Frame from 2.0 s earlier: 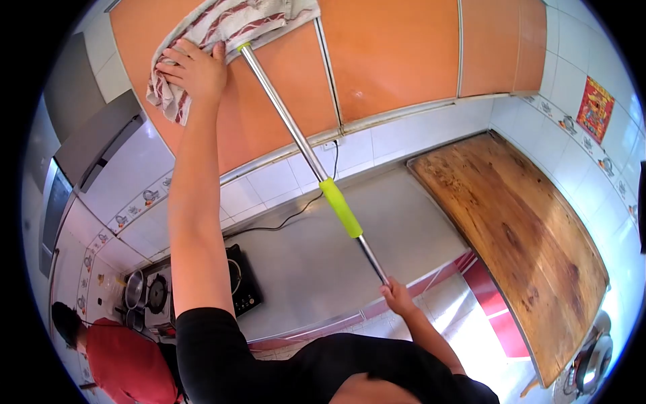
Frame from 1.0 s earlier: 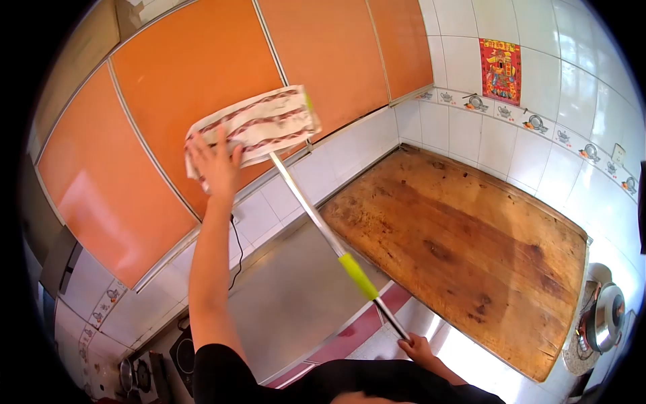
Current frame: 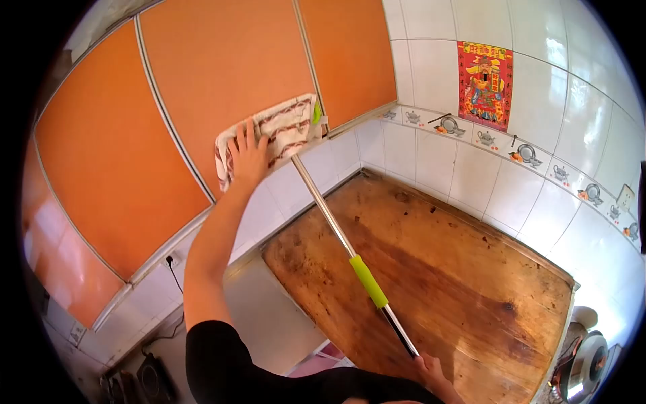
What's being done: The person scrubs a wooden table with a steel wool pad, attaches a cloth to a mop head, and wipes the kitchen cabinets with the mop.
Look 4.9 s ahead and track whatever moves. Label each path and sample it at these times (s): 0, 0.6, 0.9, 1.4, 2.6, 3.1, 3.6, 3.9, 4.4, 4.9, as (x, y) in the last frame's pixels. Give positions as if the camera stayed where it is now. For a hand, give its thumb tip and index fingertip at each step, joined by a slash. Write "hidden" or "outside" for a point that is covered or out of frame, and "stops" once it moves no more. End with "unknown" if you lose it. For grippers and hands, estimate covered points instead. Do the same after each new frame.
steel-pole mop with green grips: (366, 278) (393, 203) (415, 134) (420, 124) (411, 147) (405, 98) (412, 81) (419, 143) (395, 124) (381, 112)
white cloth with red-brown stripes: (273, 133) (339, 74) (353, 34) (355, 27) (350, 46) (352, 3) outside (363, 47) (345, 14) (319, 3)
left hand: (266, 153)/(262, 133) (336, 110)/(339, 93) (356, 237)/(358, 222) (357, 307)/(359, 295) (427, 200)/(432, 205) (429, 140)/(425, 150) (439, 124)/(437, 135) (443, 182)/(440, 192) (425, 167)/(420, 178) (413, 159)/(409, 170)
right hand: (414, 357)/(416, 362) (414, 310)/(411, 320) (442, 234)/(440, 248) (448, 218)/(448, 235) (434, 249)/(432, 266) (431, 260)/(435, 265) (451, 264)/(456, 267) (445, 313)/(453, 314) (428, 309)/(436, 308) (419, 317)/(430, 315)

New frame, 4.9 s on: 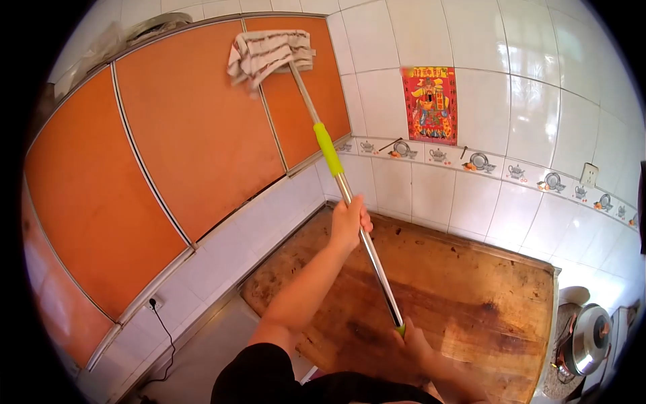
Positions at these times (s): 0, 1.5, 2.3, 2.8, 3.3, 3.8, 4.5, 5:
steel-pole mop with green grips: (328, 149) (364, 216) (364, 259) (370, 257) (370, 239) (368, 270) (354, 287) (325, 266)
white cloth with red-brown stripes: (268, 55) (322, 126) (311, 159) (320, 153) (322, 150) (304, 171) (266, 175) (239, 153)
left hand: (360, 188)/(358, 198) (386, 256)/(382, 263) (391, 294)/(388, 303) (399, 293)/(395, 302) (396, 273)/(392, 283) (401, 299)/(396, 311) (391, 315)/(385, 328) (367, 302)/(363, 318)
right hand: (392, 329)/(403, 326) (397, 368)/(406, 367) (409, 398)/(412, 396) (418, 397)/(422, 394) (416, 381)/(425, 379) (432, 395)/(434, 395) (431, 390)/(432, 387) (411, 388)/(416, 378)

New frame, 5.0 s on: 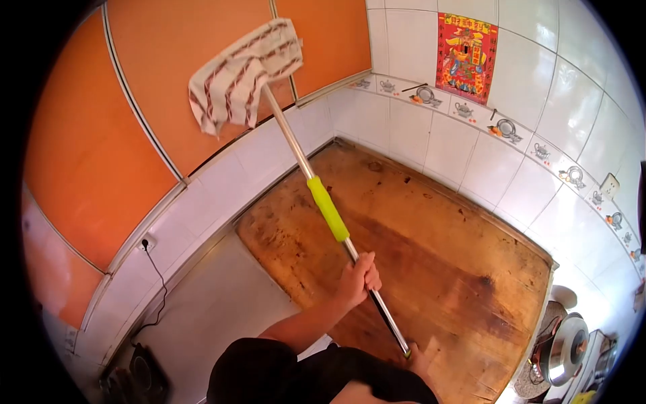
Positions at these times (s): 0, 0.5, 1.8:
steel-pole mop with green grips: (328, 209) (331, 265) (337, 303)
white cloth with red-brown stripes: (242, 77) (246, 140) (256, 192)
left hand: (370, 257)/(363, 275) (370, 302)/(365, 312) (376, 340)/(374, 351)
right hand: (399, 354)/(405, 344) (402, 373)/(408, 365) (404, 400)/(411, 394)

